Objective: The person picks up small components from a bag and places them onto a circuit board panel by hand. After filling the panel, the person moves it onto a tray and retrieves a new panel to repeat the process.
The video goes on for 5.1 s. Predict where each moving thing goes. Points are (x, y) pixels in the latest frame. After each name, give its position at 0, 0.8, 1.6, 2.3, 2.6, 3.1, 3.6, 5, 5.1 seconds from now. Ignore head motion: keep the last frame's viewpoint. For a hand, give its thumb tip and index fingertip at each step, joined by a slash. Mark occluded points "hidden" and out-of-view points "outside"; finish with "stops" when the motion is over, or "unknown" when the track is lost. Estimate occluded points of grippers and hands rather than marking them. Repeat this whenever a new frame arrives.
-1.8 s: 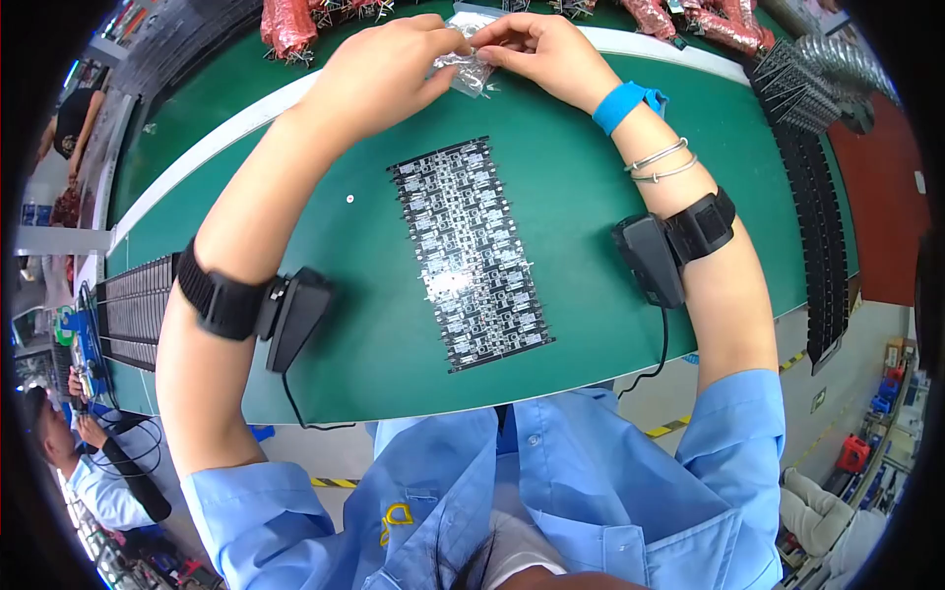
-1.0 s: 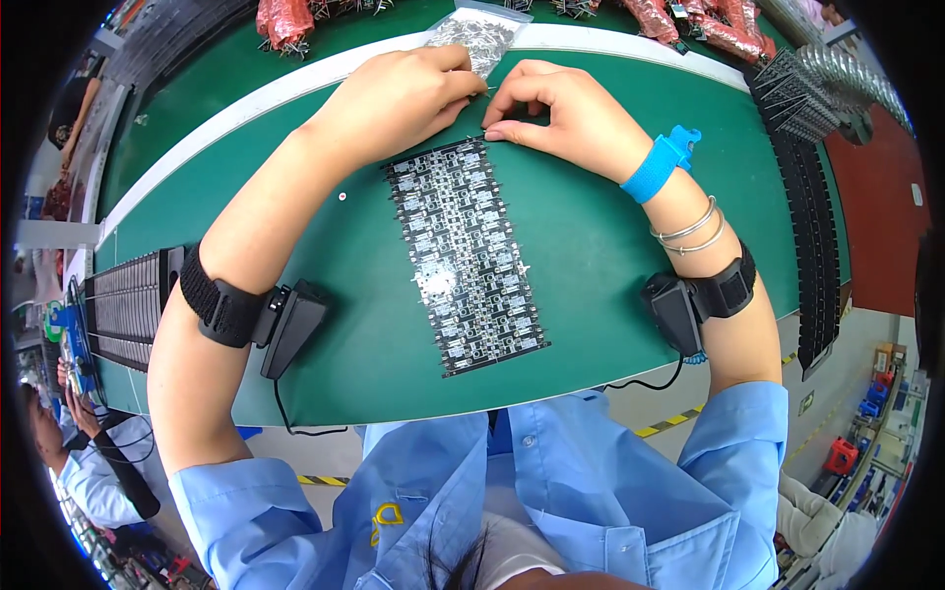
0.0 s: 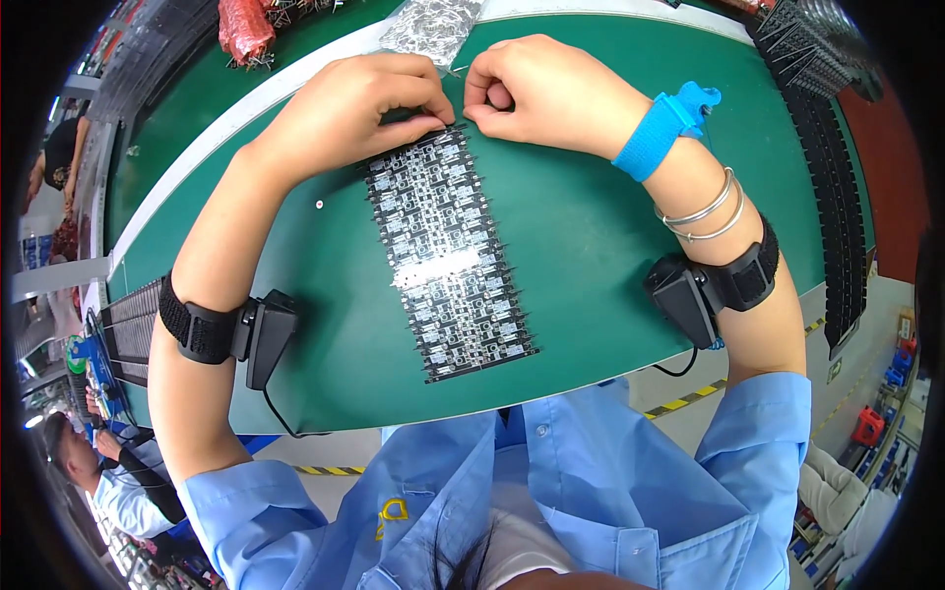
left hand: (429, 127)/(439, 116) (409, 109)/(410, 91) (367, 204)/(380, 180) (387, 221)/(395, 201) (389, 220)/(400, 204) (398, 218)/(401, 209) (408, 211)/(401, 200) (393, 219)/(396, 209) (394, 220)/(396, 210)
right hand: (482, 116)/(488, 103) (503, 92)/(500, 83) (511, 175)/(502, 164) (491, 193)/(478, 190) (489, 199)/(479, 193) (485, 186)/(479, 181) (514, 169)/(493, 147) (482, 57)/(491, 50) (481, 52)/(489, 47)

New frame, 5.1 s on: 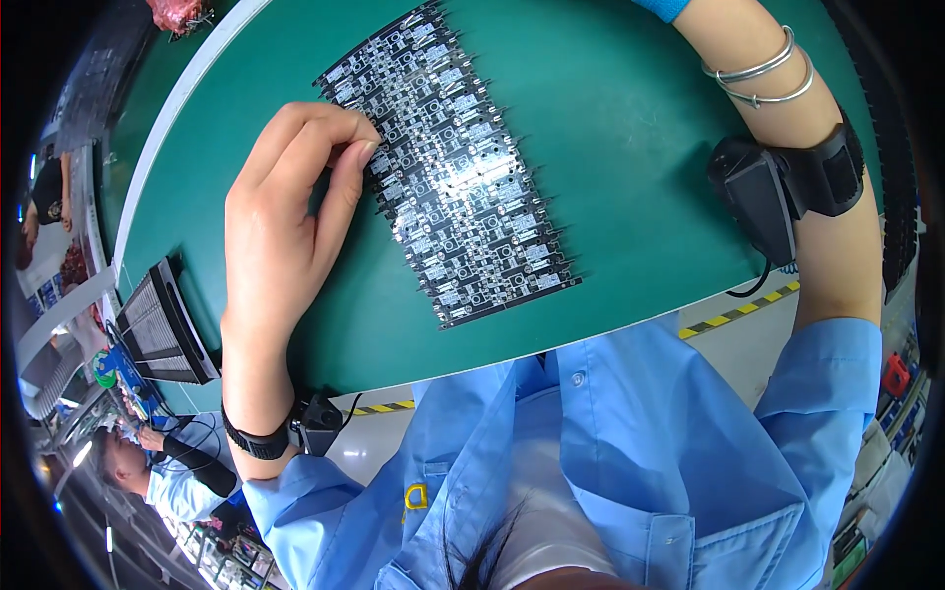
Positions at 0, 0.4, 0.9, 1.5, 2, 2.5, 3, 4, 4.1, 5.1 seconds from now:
left hand: (363, 149)/(363, 136) (365, 155)/(366, 141) (349, 181)/(363, 153) (322, 85)/(345, 40) outside outside outside (332, 215)/(332, 209) (334, 212)/(333, 206) (393, 164)/(390, 151)
right hand: outside outside outside outside (494, 76)/(486, 75) (471, 103)/(460, 95) (462, 93)/(454, 83) (451, 135)/(448, 123) (459, 129)/(454, 116) outside

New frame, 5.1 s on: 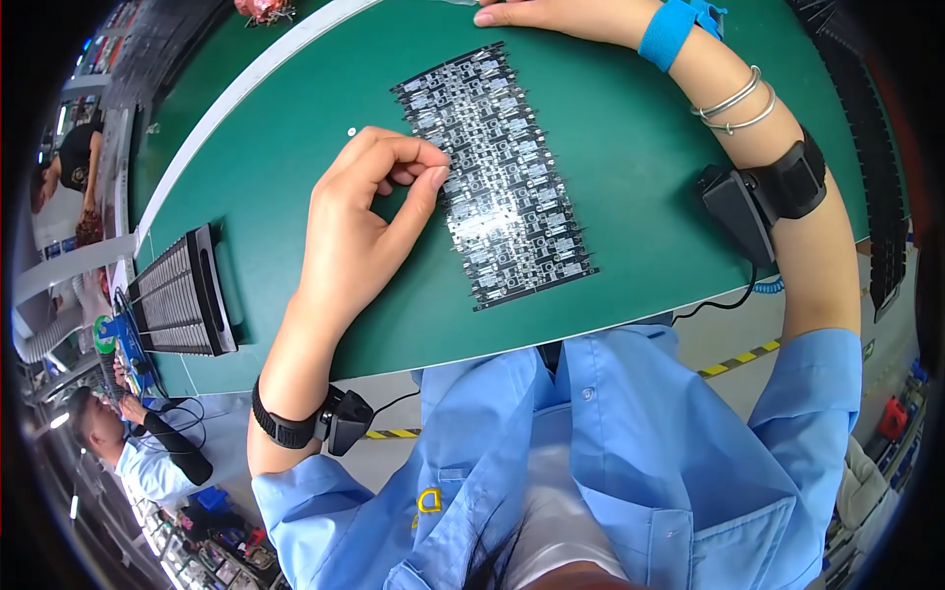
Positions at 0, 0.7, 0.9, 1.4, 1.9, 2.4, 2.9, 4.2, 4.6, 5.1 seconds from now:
left hand: (436, 177)/(435, 164) (431, 180)/(432, 172) (434, 174)/(430, 169) (431, 184)/(434, 174) (436, 183)/(437, 172) (431, 184)/(434, 174) (428, 180)/(429, 172) (427, 183)/(428, 179) (424, 201)/(436, 176) (428, 259)/(449, 191)
right hand: (486, 16)/(501, 1) (480, 12)/(485, 4) (484, 10)/(489, 0) (487, 7)/outside outside (482, 1)/outside (474, 1)/(491, 2) outside outside (536, 68)/(522, 66)

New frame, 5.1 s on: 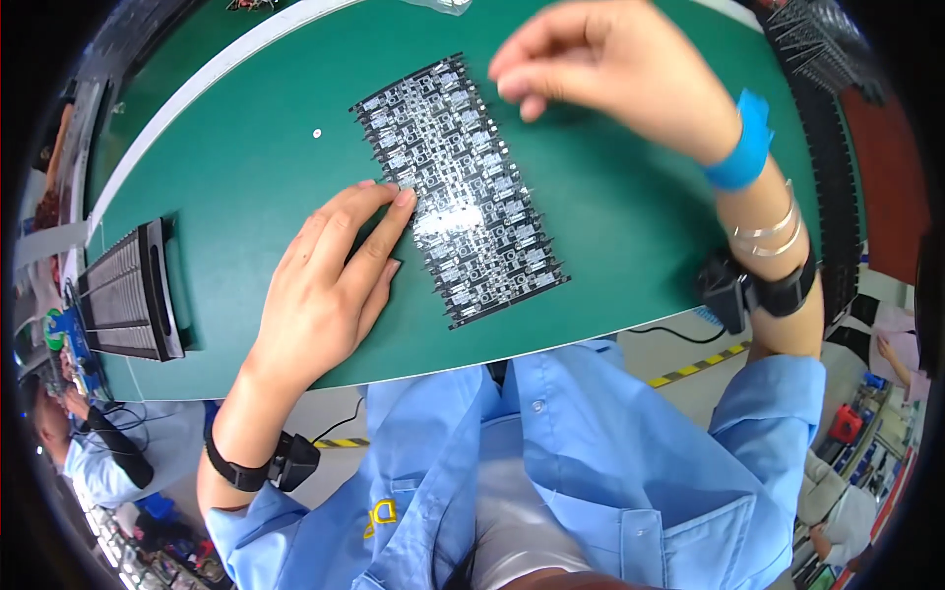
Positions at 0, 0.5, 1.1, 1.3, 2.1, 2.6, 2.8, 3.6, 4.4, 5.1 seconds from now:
tiny metal component: hidden hidden hidden hidden hidden (346, 194) (364, 202) (432, 192) (484, 179) (435, 204)
left hand: (383, 262)/(411, 195) (379, 144)/(417, 101) (444, 4)/outside outside outside (334, 190)/(331, 178) (348, 217)/(350, 201) (411, 196)/(415, 179) (468, 183)/(466, 176) (418, 209)/(416, 201)
right hand: (515, 81)/(500, 76) (520, 151)/(510, 141) (523, 185)/(520, 174) (518, 185)/(513, 175) (512, 184)/(505, 175) (513, 181)/(506, 173) (518, 179)/(511, 171) (534, 165)/(522, 151) outside outside

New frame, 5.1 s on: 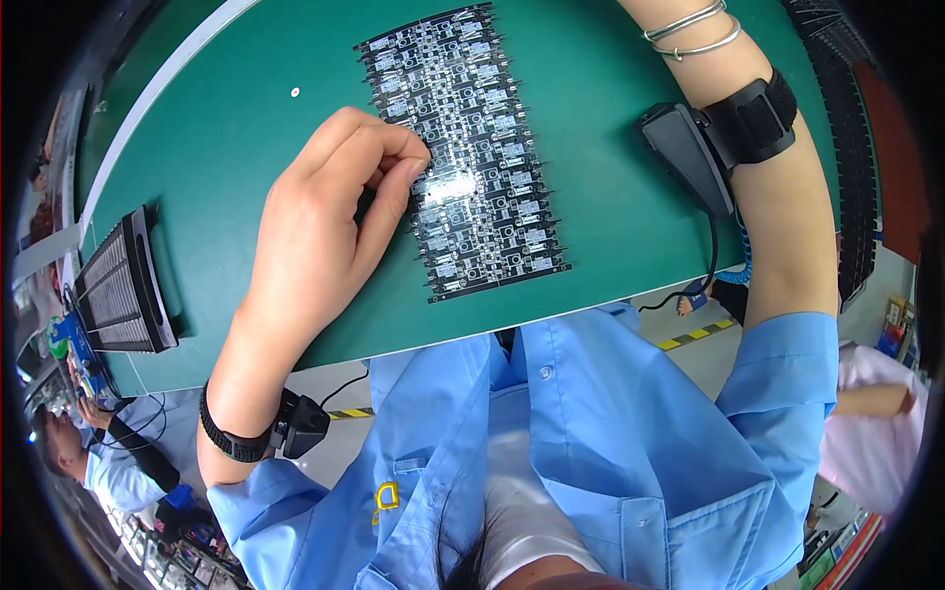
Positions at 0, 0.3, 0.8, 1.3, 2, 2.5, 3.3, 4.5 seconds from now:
left hand: (410, 169)/(407, 160) (408, 169)/(411, 159) (403, 168)/(410, 155) (398, 170)/(402, 158) (400, 181)/(402, 170) (370, 231)/(410, 181) (394, 12)/outside outside
right hand: outside outside outside outside outside outside (551, 89)/(533, 76) (582, 161)/(585, 145)

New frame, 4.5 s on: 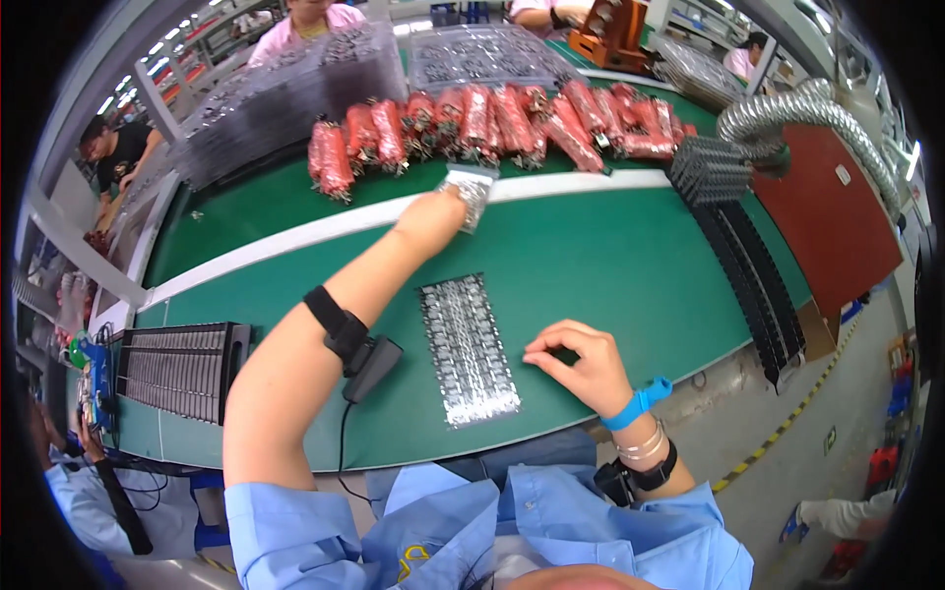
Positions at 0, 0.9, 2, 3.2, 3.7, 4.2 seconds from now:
left hand: (451, 218)/(450, 218) (459, 194)/(453, 195) (466, 204)/(452, 194) (461, 234)/(460, 230) (447, 373)/(449, 369) (448, 351)/(466, 354)
right hand: (532, 358)/(533, 349) (507, 372)/(504, 366) (503, 354)/(500, 348) (505, 364)/(502, 357) (515, 369)/(497, 354) (484, 366)/(473, 351)

